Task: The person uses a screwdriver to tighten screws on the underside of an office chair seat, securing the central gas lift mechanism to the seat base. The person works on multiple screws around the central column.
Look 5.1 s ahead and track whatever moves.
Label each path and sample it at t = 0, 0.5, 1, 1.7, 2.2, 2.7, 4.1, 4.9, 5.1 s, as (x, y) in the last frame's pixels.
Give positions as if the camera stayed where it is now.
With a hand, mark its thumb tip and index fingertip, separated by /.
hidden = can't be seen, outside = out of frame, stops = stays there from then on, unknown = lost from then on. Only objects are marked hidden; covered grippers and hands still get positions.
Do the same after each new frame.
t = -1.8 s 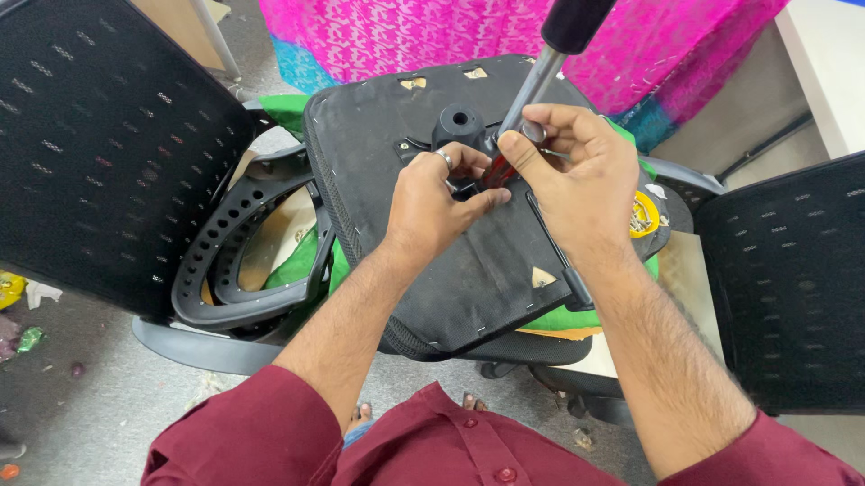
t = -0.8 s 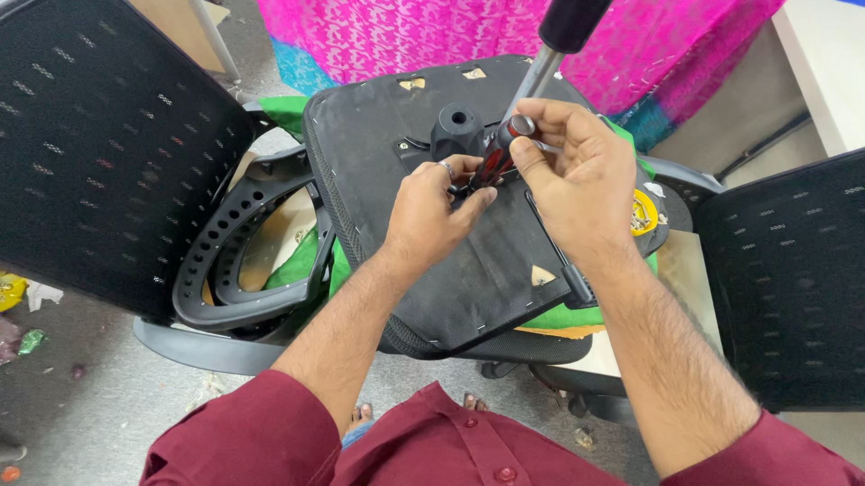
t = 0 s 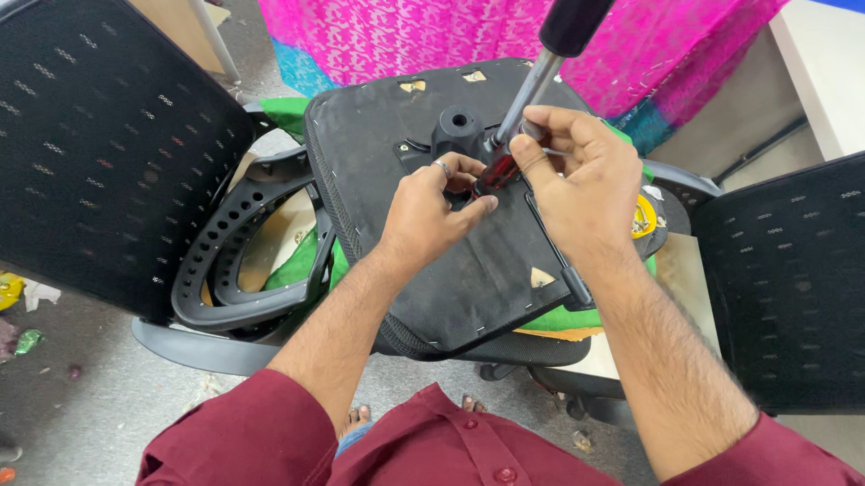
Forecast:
left hand: (493, 201)/(478, 172) (493, 198)/(482, 169) (496, 200)/(481, 174) (495, 205)/(478, 173) (496, 198)/(481, 179) (497, 196)/(474, 178) (456, 230)/(446, 228) stops
right hand: (520, 140)/(531, 113) (521, 139)/(543, 102) (506, 148)/(523, 112) (507, 149)/(524, 117) (506, 155)/(517, 114) (496, 157)/(517, 121) (498, 153)/(519, 115) (495, 158)/(516, 116) (480, 166)/(509, 121)

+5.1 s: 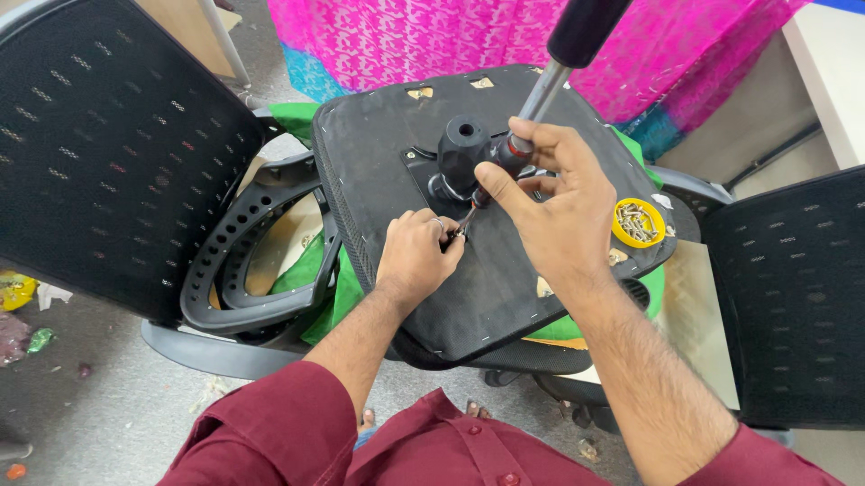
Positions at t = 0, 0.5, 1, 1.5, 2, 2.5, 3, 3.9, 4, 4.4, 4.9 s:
right hand: (488, 175)/(517, 132) (489, 169)/(507, 131) (497, 163)/(512, 121) (500, 163)/(529, 116) (493, 171)/(514, 121) (487, 169)/(521, 130) (491, 165)/(522, 133) (491, 161)/(512, 135) (497, 161)/(512, 129) (506, 153)/(519, 116) (504, 150)/(527, 122)

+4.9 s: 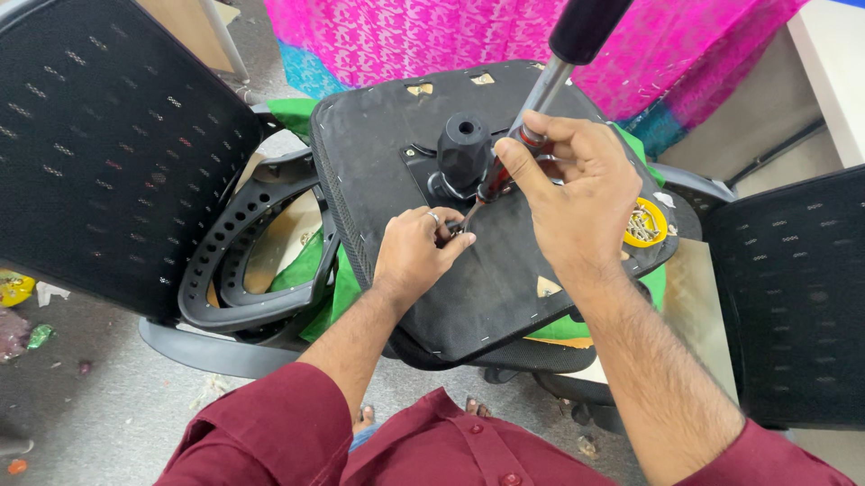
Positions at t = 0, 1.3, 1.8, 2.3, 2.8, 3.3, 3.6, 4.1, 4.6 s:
red and black screwdriver: (496, 175) (495, 185) (493, 181) (496, 182) (541, 203) (572, 225) (545, 245) (480, 262) (477, 268)
small metal screw: (458, 231) (456, 235) (457, 234) (456, 233) (447, 219) (446, 214) (410, 196) (444, 216) (465, 236)
left hand: (470, 236)/(457, 223) (463, 238)/(456, 234) (464, 236)/(457, 230) (462, 236)/(456, 231) (462, 219)/(445, 224) (460, 213)/(444, 221) (424, 189)/(412, 200) (459, 216)/(438, 222) (474, 241)/(458, 232)
right hand: (507, 148)/(531, 119) (510, 160)/(527, 116) (502, 161)/(526, 124) (514, 162)/(536, 107) (558, 185)/(582, 143) (619, 198)/(633, 185) (591, 219)/(601, 208) (514, 255)/(529, 242) (512, 252)/(525, 236)

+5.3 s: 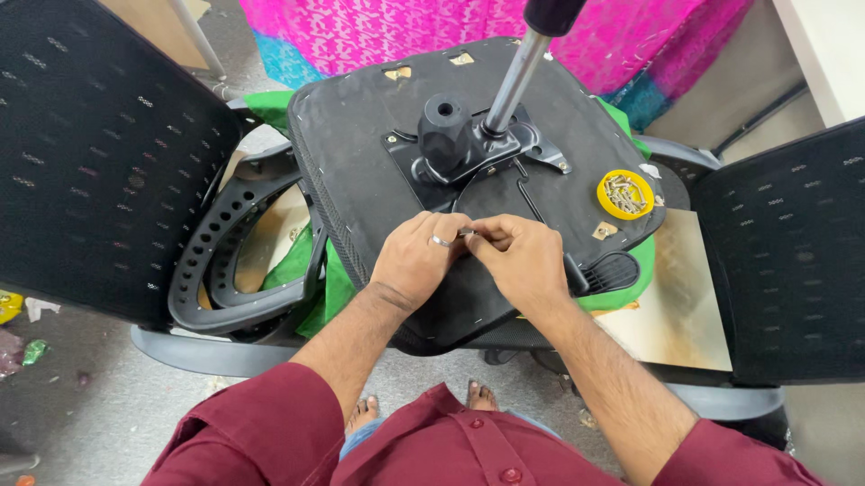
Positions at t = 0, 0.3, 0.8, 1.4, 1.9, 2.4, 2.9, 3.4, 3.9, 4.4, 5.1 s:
red and black screwdriver: (466, 244) (474, 242) (480, 247) (477, 249) (480, 233) (480, 199) (474, 174) (457, 155) (417, 53) (399, 58) (403, 60)
small metal screw: (465, 232) (559, 191) (643, 203) (631, 191) hidden hidden hidden hidden hidden hidden hidden
left hand: (463, 240)/(466, 222) (480, 249)/(461, 239) (494, 259)/(464, 244) (489, 260)/(459, 244) (491, 244)/(467, 231) (452, 227)/(447, 215) (440, 221)/(444, 209) (394, 182)/(390, 149) (382, 179)/(373, 147) (381, 143)/(382, 133) (379, 144)/(381, 136)
right hand: (471, 238)/(472, 228) (579, 194)/(580, 185) (655, 194)/(655, 195) (640, 189)/(640, 185) (531, 212)/(552, 188) (501, 182)/(544, 161) (453, 184)/(508, 129) (442, 174)/(488, 108) (407, 64)/(439, 2) (390, 64)/(423, 5) (397, 68)/(431, 9)

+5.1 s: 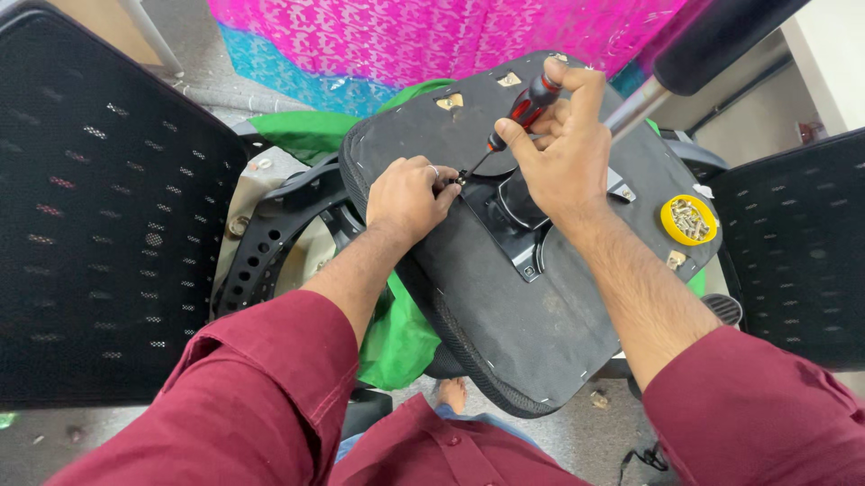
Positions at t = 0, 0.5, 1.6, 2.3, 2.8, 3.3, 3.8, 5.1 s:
red and black screwdriver: (515, 120) (506, 125) (505, 116) (493, 117) (492, 111) (486, 110) (488, 107) (482, 100)
left hand: (457, 189)/(454, 178) (455, 198)/(457, 171) (498, 147)/(486, 124) (494, 141)/(479, 118) (491, 140)/(467, 120) (488, 138)/(478, 107) (497, 129)/(481, 92) (490, 114)/(484, 92)
right hand: (504, 126)/(556, 72) (500, 94)/(541, 83) (499, 94)/(530, 79) (497, 83)/(511, 61) (496, 80)/(513, 59) (498, 78)/(507, 44) (498, 77)/(513, 33) (490, 95)/(501, 53)

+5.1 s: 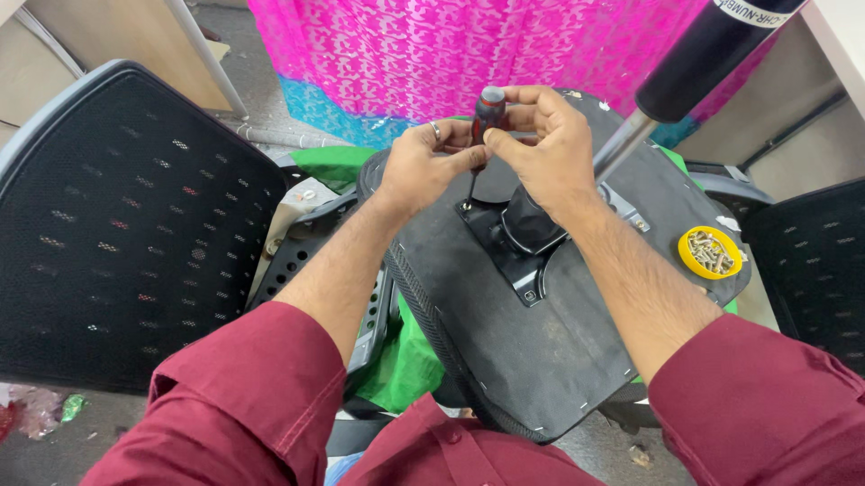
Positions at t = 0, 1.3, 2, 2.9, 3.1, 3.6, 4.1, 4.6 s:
left hand: (490, 150)/(487, 130) (502, 161)/(487, 148) (501, 159)/(487, 140) (497, 150)/(483, 134) (499, 158)/(477, 143) (506, 156)/(484, 130) (503, 152)/(491, 135) (503, 156)/(481, 143)
right hand: (486, 133)/(497, 96) (482, 131)/(502, 108) (485, 130)/(509, 94) (492, 126)/(499, 93) (487, 132)/(502, 105) (492, 128)/(506, 91) (495, 124)/(509, 83) (486, 134)/(510, 99)

